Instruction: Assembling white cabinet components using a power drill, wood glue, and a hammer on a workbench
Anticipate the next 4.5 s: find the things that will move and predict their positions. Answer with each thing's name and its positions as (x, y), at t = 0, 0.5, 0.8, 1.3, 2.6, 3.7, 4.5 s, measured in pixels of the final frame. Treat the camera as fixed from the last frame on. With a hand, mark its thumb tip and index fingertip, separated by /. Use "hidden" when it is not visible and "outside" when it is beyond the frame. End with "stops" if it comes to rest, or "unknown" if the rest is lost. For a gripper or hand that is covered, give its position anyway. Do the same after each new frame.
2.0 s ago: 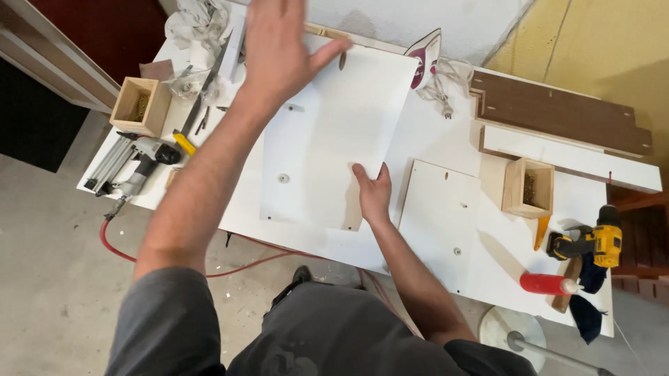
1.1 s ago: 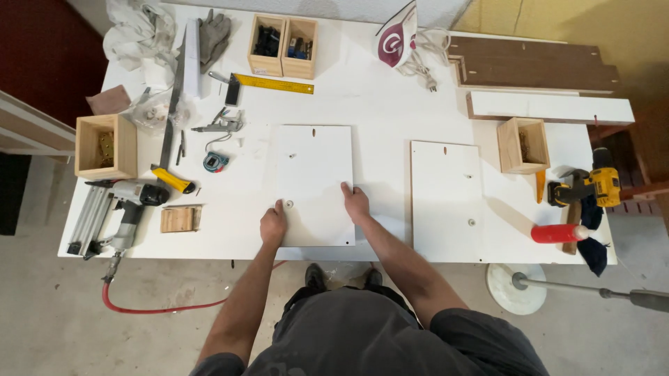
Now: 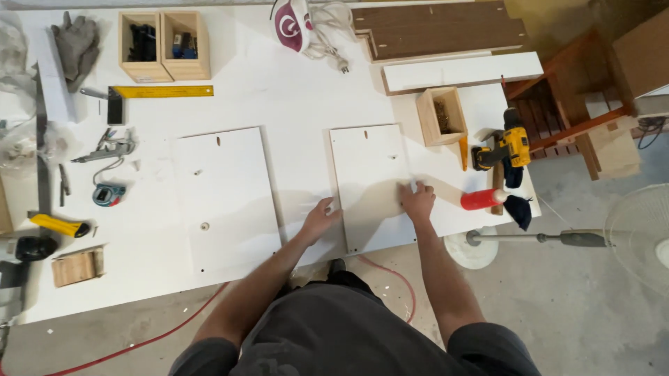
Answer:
white cabinet panel with drilled holes: (373, 188) (365, 179) (361, 174) (354, 171) stops
left hand: (340, 211)/(329, 201) (349, 186)/(326, 182) (347, 184)/(327, 179) (226, 234)/(255, 214) (82, 154)/(80, 148) (59, 155)/(61, 151) (54, 151)/(57, 153)
right hand: (400, 187)/(416, 183) (391, 182)/(399, 170) (377, 178)/(388, 168) (282, 275)/(249, 242) (206, 224)/(212, 230) (175, 208)/(184, 212) (105, 151)/(108, 169)

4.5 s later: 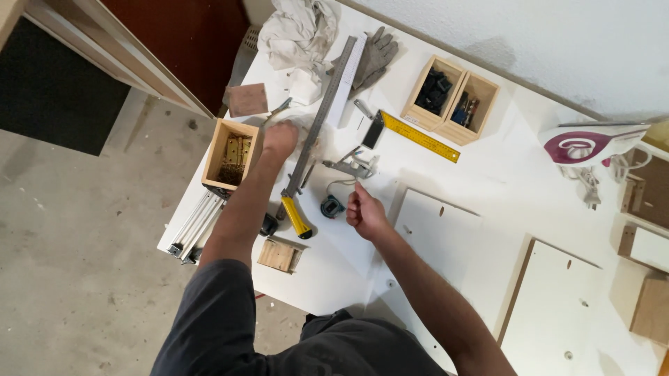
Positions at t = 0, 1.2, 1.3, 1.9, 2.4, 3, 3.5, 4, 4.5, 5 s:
left hand: (292, 134)/(291, 135) (306, 141)/(306, 137) (328, 159)/(328, 152) (300, 144)/(301, 139) (288, 139)/(287, 138) (463, 276)/(459, 272) (459, 296)/(446, 302) (408, 294)/(400, 297) (355, 285)/(353, 282) (358, 291)/(355, 280)
right hand: (356, 182)/(351, 200) (353, 185)/(344, 201) (357, 183)/(341, 196) (380, 225)/(377, 240) (471, 286)/(469, 280) (505, 294)/(504, 288) outside outside outside outside/(455, 369)

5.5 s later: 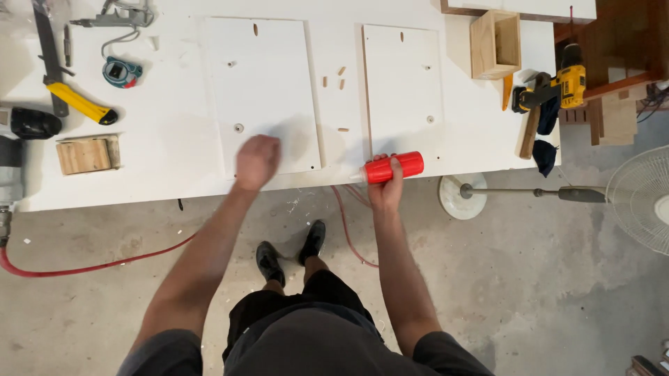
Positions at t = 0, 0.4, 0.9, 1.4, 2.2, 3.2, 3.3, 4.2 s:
red glue bottle: (393, 168) (401, 175) (358, 152) (345, 145) (343, 143) (262, 145) (261, 145) (251, 146)
left hand: (275, 148)/(277, 142) (342, 143)/(343, 144) (187, 143)/(192, 142) (233, 155)/(223, 141) (233, 153)/(224, 139) (227, 150)/(227, 140) stops
right hand: (392, 159)/(393, 156) (400, 168)/(403, 164) (344, 148)/(359, 140) (331, 139)/(349, 132) (326, 141)/(343, 132) (244, 145)/(260, 131) (244, 144)/(260, 131) (234, 155)/(250, 138)

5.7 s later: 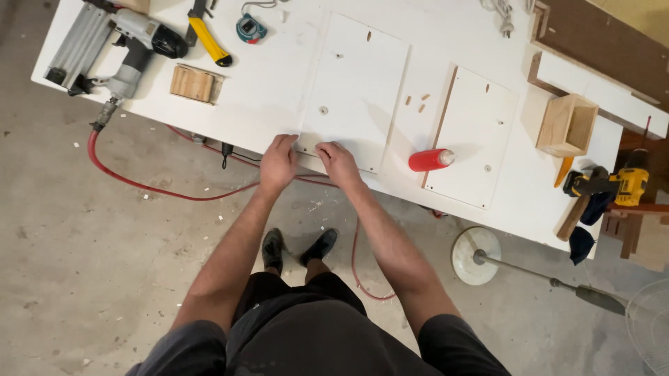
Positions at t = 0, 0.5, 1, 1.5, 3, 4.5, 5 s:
small wooden dowel: (408, 100) (408, 100) (408, 100) (408, 100) (378, 168) (377, 167) hidden
left hand: (295, 152)/(299, 141) (286, 153)/(300, 142) (288, 156)/(302, 145) (325, 181)/(333, 168) (352, 167)/(363, 159) stops
right hand: (316, 151)/(315, 147) (308, 147)/(309, 145) (307, 148)/(309, 147) (402, 111)/(406, 109) (380, 169)/(380, 161) (377, 172)/(378, 166) (378, 169)/(376, 167)

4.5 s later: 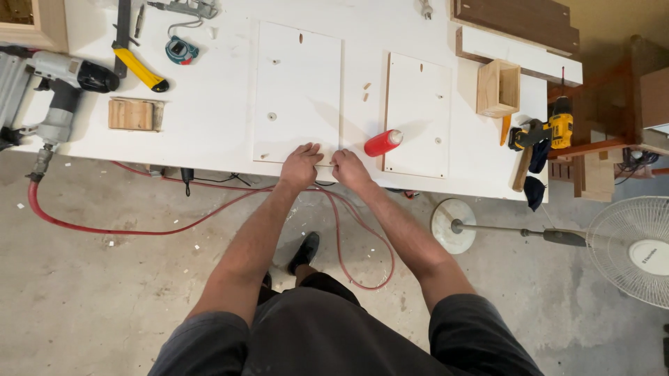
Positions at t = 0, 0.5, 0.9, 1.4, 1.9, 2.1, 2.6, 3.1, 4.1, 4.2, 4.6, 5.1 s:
claw hammer with wooden handle: (524, 165) (524, 165) (524, 165) (524, 165) (524, 165) (524, 165) (524, 165) (524, 165) (540, 160) (541, 158) (584, 146) (567, 185)
right hand: (335, 167)/(334, 161) (334, 164)/(332, 162) (334, 163)/(332, 163) (330, 161)/(330, 162) (331, 161)/(330, 158) (337, 162)/(336, 156) (338, 160)/(337, 160) (335, 161)/(337, 162) (528, 173)/(531, 172) (528, 172)/(531, 169) (564, 158)/(558, 161) (540, 191)/(527, 185)

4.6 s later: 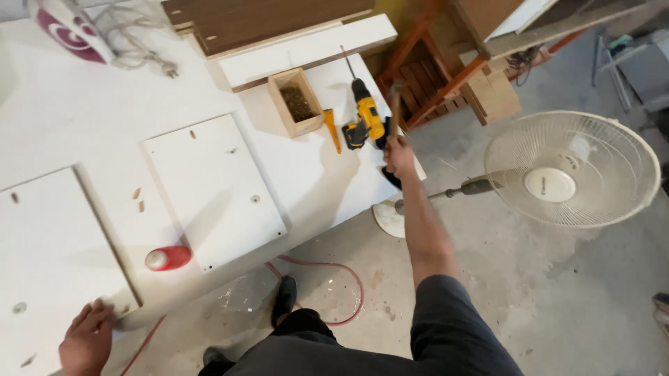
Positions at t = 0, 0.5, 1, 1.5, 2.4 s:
claw hammer with wooden handle: (395, 120) (252, 290) outside outside outside
left hand: (108, 318)/(110, 306) (108, 312)/(104, 296) (116, 311)/(98, 284) (110, 315)/(93, 288) (110, 314)/(93, 287)
right hand: (391, 138)/(389, 143) (302, 254)/(300, 243) (139, 359)/(153, 345) (138, 354)/(149, 341) (144, 353)/(156, 338)

